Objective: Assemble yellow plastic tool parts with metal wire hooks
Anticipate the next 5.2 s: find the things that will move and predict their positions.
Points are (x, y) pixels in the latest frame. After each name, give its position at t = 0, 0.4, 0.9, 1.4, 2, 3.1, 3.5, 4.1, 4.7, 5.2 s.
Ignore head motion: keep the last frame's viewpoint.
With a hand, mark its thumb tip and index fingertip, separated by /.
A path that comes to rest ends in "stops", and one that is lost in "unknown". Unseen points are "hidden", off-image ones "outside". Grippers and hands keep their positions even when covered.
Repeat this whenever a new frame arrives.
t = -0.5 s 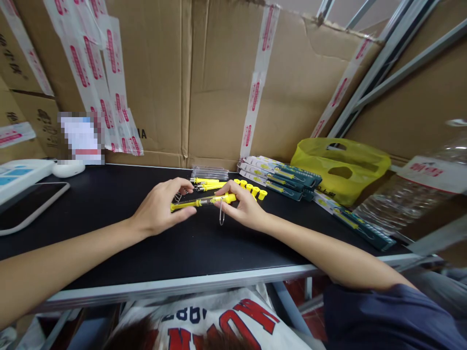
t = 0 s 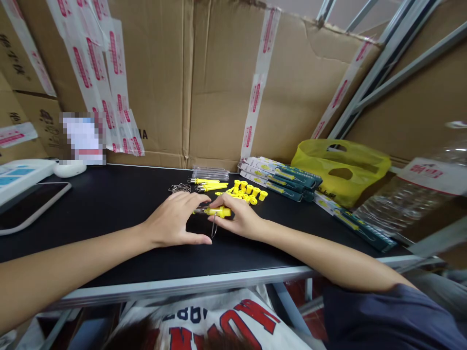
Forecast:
yellow rod with spring and hook: (196, 211) (187, 212) (175, 214) hidden hidden hidden hidden hidden hidden hidden
clear plastic tube: (201, 211) (197, 215) (198, 219) (192, 210) (192, 204) hidden hidden hidden hidden hidden
yellow plastic end cap: (224, 212) (220, 217) (220, 223) (211, 209) (210, 200) (209, 205) stops
metal wire loop handle: (215, 227) (212, 229) (210, 231) (203, 207) stops
left hand: (211, 242)/(209, 204) (208, 234)/(213, 215) (212, 238)/(214, 202) (201, 213)/(203, 209) (196, 202)/(196, 207) (195, 205)/(197, 207) stops
right hand: (210, 220)/(211, 211) (210, 223)/(204, 214) (206, 230)/(214, 219) (215, 209)/(218, 205) (218, 204)/(217, 197) (219, 202)/(223, 208) (216, 199)/(220, 218) (218, 214)/(222, 208) (217, 209)/(222, 213) (217, 212)/(222, 208)

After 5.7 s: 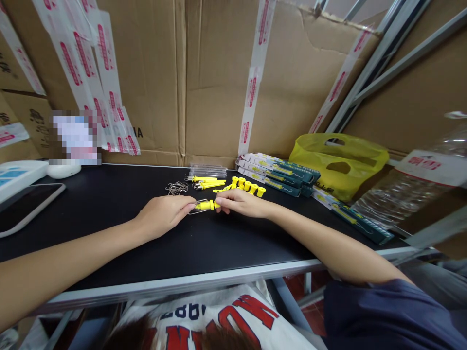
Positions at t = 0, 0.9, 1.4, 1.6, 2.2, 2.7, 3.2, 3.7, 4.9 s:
small yellow plastic nut: (217, 205) (217, 205) (218, 205) (218, 207) (218, 206) (219, 206) (218, 206) (220, 206) (233, 180)
right hand: (216, 202)/(219, 213) (217, 200)/(221, 213) (214, 215)/(219, 202) (216, 203)/(221, 213) (216, 202)/(225, 212) (216, 213)/(219, 206) (216, 206)/(221, 212) (215, 218)/(216, 202) (232, 187)/(233, 182)

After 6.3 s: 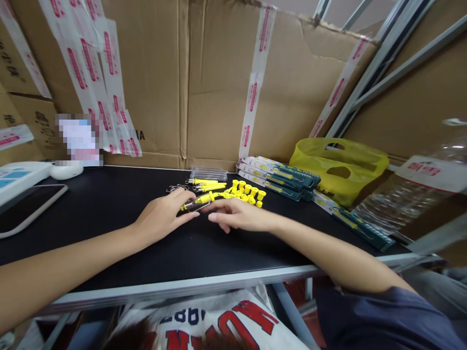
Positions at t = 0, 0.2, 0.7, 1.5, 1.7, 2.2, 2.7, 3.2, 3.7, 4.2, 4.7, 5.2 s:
clear plastic tube: (187, 206) (189, 201) hidden hidden hidden hidden hidden hidden (180, 220) (183, 220) stops
yellow plastic end cap: (207, 198) (207, 195) (203, 195) (202, 202) (202, 200) (205, 206) (202, 210) (203, 223) (205, 226) (207, 224) stops
metal wire loop handle: (198, 207) (199, 205) (206, 203) (204, 213) (207, 213) (209, 218) (207, 220) (215, 224) (190, 189) (174, 187) hidden hidden
left hand: (197, 213)/(194, 202) (199, 214)/(198, 195) (192, 206)/(196, 193) (193, 209)/(196, 203) (193, 208)/(195, 203) (197, 213)/(195, 211) (197, 216)/(190, 214) (196, 228)/(194, 222) (199, 230)/(197, 224) (198, 228)/(201, 221) stops
right hand: (212, 219)/(206, 223) (202, 211)/(197, 212) (209, 209)/(209, 211) (209, 216)/(211, 220) (212, 208)/(214, 211) (209, 209)/(203, 205) (207, 210)/(197, 208) (208, 216)/(200, 217) (193, 190)/(190, 191) (176, 185)/(175, 182) (178, 182)/(176, 179) (204, 185)/(199, 197)

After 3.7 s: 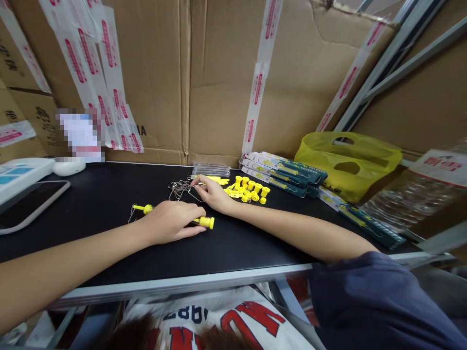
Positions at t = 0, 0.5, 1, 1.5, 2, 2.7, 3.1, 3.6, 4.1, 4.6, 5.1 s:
yellow plastic end cap: (207, 223) (210, 220) (210, 220) (212, 219) (209, 213) (210, 211) (212, 209) (216, 209) (222, 206) (219, 203) (211, 206)
metal wire loop handle: (193, 186) (176, 184) hidden hidden hidden hidden hidden hidden hidden hidden hidden
left hand: (202, 227)/(200, 220) (201, 225)/(203, 218) (200, 224)/(204, 218) (201, 224)/(204, 217) (199, 219)/(202, 211) (200, 218)/(203, 212) (199, 217)/(201, 212) (198, 216)/(199, 212) (197, 215)/(199, 209) (203, 224)/(205, 220) (214, 250)/(202, 243)
right hand: (196, 187)/(192, 187) (178, 181)/(177, 179) (181, 178)/(179, 175) (207, 181)/(202, 193) (207, 223)/(207, 208) (210, 220)/(213, 211) (212, 219)/(213, 210) (216, 216)/(220, 205) (219, 209)/(219, 205) (217, 198)/(219, 199) (210, 199)/(214, 202)

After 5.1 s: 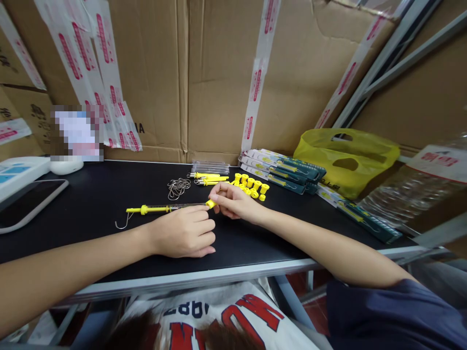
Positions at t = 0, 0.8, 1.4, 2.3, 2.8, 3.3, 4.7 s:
yellow plastic end cap: (211, 203) (208, 206) (210, 205) (211, 202) (210, 202) (252, 173) (272, 191)
left hand: (213, 246)/(202, 240) (215, 247)/(203, 238) (206, 212)/(195, 209) (201, 207)/(199, 206) (199, 204)/(197, 206) (196, 202)/(194, 204) (202, 211)/(201, 212)
right hand: (210, 197)/(213, 199) (208, 200)/(211, 201) (208, 198)/(213, 200) (208, 203)/(214, 199) (207, 207)/(214, 200) (247, 174)/(249, 172) (206, 217)/(208, 214)

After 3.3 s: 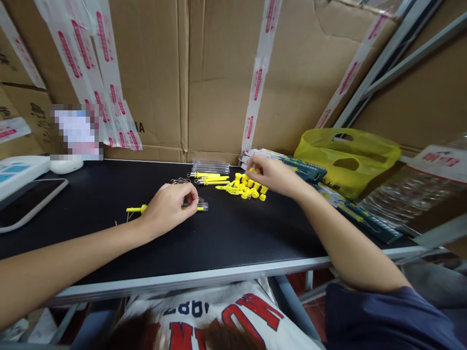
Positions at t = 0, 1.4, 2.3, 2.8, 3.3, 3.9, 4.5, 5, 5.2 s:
yellow rod with spring and hook: (165, 209) (165, 209) (166, 204) (165, 206) (170, 206) (193, 198) (202, 192) stops
clear plastic tube: (183, 208) (184, 208) (184, 204) (184, 205) (187, 207) (206, 196) (213, 188) (216, 186) (221, 182)
yellow plastic end cap: (252, 172) (272, 190) stops
left hand: (197, 201)/(194, 203) (202, 211)/(201, 212) (198, 210)/(200, 200) (194, 209)/(197, 198) (195, 210)/(198, 206) (193, 204)/(191, 199) (196, 198)/(195, 195) (196, 199)/(196, 195) (199, 198)/(198, 196)
right hand: (247, 173)/(249, 172) (206, 217)/(208, 213) (250, 186)/(247, 186) (250, 187)/(245, 187) (211, 215)/(208, 207) (228, 197)/(227, 193) (233, 189)/(233, 183) (234, 190)/(236, 180) (230, 185)/(229, 177)

